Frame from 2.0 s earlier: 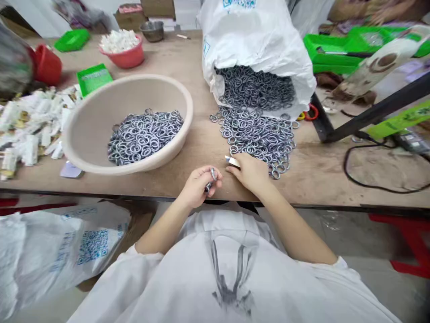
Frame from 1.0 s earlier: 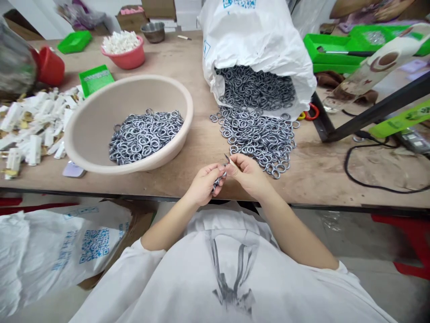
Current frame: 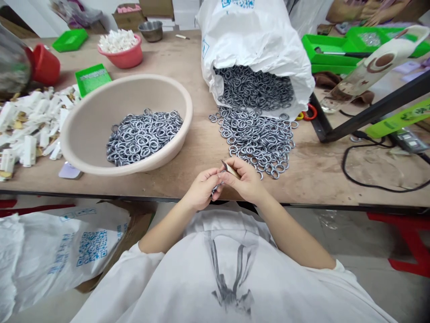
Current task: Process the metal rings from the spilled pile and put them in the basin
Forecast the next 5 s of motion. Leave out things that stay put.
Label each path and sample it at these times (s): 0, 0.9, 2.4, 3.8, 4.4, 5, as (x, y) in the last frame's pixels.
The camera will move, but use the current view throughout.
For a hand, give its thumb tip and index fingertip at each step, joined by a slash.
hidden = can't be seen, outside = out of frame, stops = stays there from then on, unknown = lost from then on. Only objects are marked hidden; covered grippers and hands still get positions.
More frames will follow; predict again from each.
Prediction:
small knife with pale handle: (230, 169) (239, 154) (227, 176) (245, 162) (240, 158) (234, 170)
metal ring: hidden (227, 155) (220, 170) hidden hidden hidden
metal ring: hidden hidden hidden (231, 169) (225, 171) (221, 169)
left hand: (228, 174)/(221, 182) (170, 139)/(177, 133) (221, 161)/(217, 175) (228, 165)/(233, 177) (229, 168)/(229, 173) (227, 166)/(224, 166)
right hand: (220, 173)/(222, 173) (225, 154)/(234, 161) (218, 181)/(234, 187) (233, 159)/(234, 162) (228, 157)/(230, 159) (221, 170)/(224, 163)

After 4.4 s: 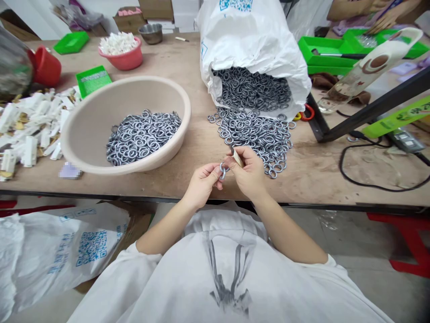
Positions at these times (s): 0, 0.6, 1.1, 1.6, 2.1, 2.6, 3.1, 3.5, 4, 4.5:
small knife with pale handle: (237, 158) (231, 169) (225, 175) (242, 135) (255, 121) (285, 156) (271, 166) (265, 177) (259, 185) (237, 198)
metal ring: hidden hidden hidden hidden hidden hidden (227, 157) (247, 175) (243, 180) (230, 189)
left hand: (226, 167)/(226, 172) (224, 166)/(222, 165) (223, 163)/(218, 164) unknown
right hand: (225, 156)/(228, 159) (218, 169)/(221, 163) (218, 178)/(225, 184) (233, 136)/(237, 139) (247, 123)/(248, 123) (276, 153)/(272, 153) (261, 163)/(257, 161) (250, 176)/(248, 181) (252, 187)/(243, 179) (229, 208)/(237, 210)

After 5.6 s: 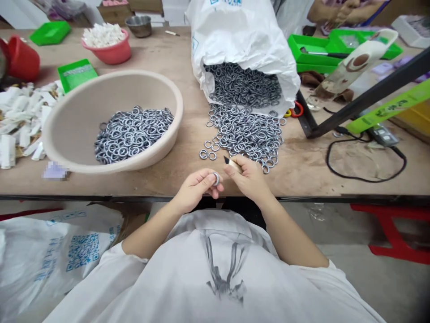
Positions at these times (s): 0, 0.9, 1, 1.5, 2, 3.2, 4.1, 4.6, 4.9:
small knife with pale handle: (232, 164) (227, 158) (225, 166) (217, 170) (207, 153) (218, 171) (216, 167) (217, 171) (212, 173)
metal ring: (212, 156) (217, 166) (216, 164) (211, 164) (193, 171) hidden hidden hidden hidden
metal ring: (204, 154) (204, 154) (204, 154) (204, 154) (204, 154) (204, 154) (209, 164) stops
left hand: (217, 176)/(217, 182) (218, 160)/(216, 173) (219, 160)/(216, 174) (214, 158)/(207, 175) (196, 166)/(199, 167) (214, 163)/(211, 177) (210, 159)/(209, 170) (212, 159)/(209, 173) (210, 159)/(207, 173)
right hand: (221, 163)/(226, 168) (216, 157)/(218, 169) (214, 163)/(217, 169) (212, 174)/(223, 184) (204, 156)/(206, 150) (215, 167)/(224, 179) (209, 168)/(212, 172) (213, 172)/(218, 177) (208, 172)/(218, 179)

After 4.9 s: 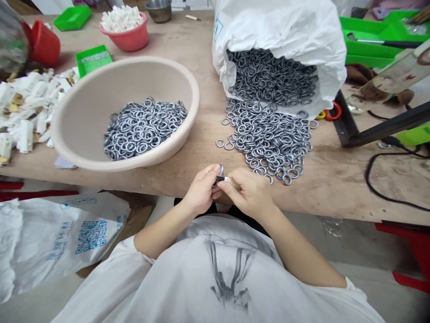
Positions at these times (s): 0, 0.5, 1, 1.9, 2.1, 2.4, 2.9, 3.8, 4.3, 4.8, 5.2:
small knife with pale handle: (225, 179) (216, 142) (230, 174) (234, 161) (232, 147) (227, 144) (243, 164) (231, 135) (228, 138) (248, 160) (251, 167)
metal ring: (220, 170) (200, 174) hidden hidden hidden hidden hidden hidden hidden hidden hidden
metal ring: (220, 143) (220, 154) (221, 167) (220, 179) (211, 175) (203, 174) hidden hidden hidden hidden hidden
metal ring: hidden hidden hidden hidden hidden hidden (225, 175) (210, 178) hidden hidden hidden
left hand: (226, 166)/(219, 179) (204, 167)/(208, 163) (223, 162)/(221, 173) (225, 168)/(219, 182) (215, 168)/(212, 179) (207, 164)/(206, 161) (228, 168)/(223, 182) (216, 175)/(215, 185) (203, 165)/(207, 165) (235, 163)/(228, 163) (247, 168)/(235, 168)
right hand: (222, 179)/(232, 187) (215, 145)/(222, 145) (217, 172)/(221, 173) (230, 165)/(234, 175) (227, 151)/(232, 149) (222, 149)/(226, 154) (230, 168)/(234, 173) (227, 140)/(235, 138) (228, 140)/(232, 142) (240, 152)/(236, 163) (242, 163)/(235, 163)

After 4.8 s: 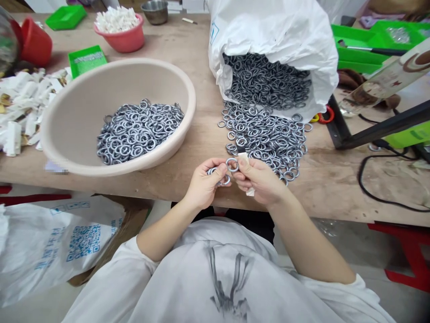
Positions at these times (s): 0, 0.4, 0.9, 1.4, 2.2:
small knife with pale handle: (245, 163) (248, 170) (246, 170) (233, 184) (256, 164)
metal ring: (232, 165) (236, 172) (231, 179) (227, 176) hidden
left hand: (232, 167)/(224, 166) (243, 172)/(232, 171) (236, 176)/(228, 183) (233, 177)/(224, 183) (168, 128)/(162, 120)
right hand: (236, 155)/(233, 166) (239, 167)/(232, 167) (233, 171)/(232, 174) (228, 188)/(233, 192) (248, 166)/(249, 173)

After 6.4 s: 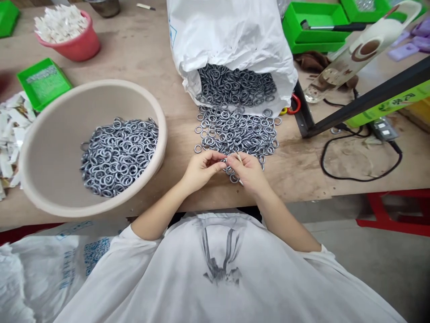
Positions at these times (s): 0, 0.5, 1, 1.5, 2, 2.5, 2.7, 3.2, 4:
small knife with pale handle: (239, 160) (238, 155) (217, 164) (216, 155) (215, 146) (221, 159) (214, 172) (200, 148) (221, 163)
metal ring: (226, 161) (221, 160) (212, 155) (216, 163) (192, 172) hidden hidden hidden hidden
metal ring: hidden hidden hidden hidden hidden (209, 170) (208, 169) (193, 177) hidden
left hand: (229, 165)/(226, 160) (224, 156)/(219, 166) (216, 151)/(212, 164) (220, 161)/(221, 165) (197, 157)/(198, 163) (209, 163)/(208, 179) (207, 164)/(207, 177) (194, 172)/(200, 177) (215, 165)/(212, 176)
right hand: (228, 156)/(228, 166) (228, 155)/(228, 163) (212, 167)/(218, 171) (227, 140)/(230, 149) (198, 148)/(207, 155) (215, 160)/(218, 169) (208, 178)/(219, 185) (197, 154)/(201, 150) (207, 169)/(209, 164)

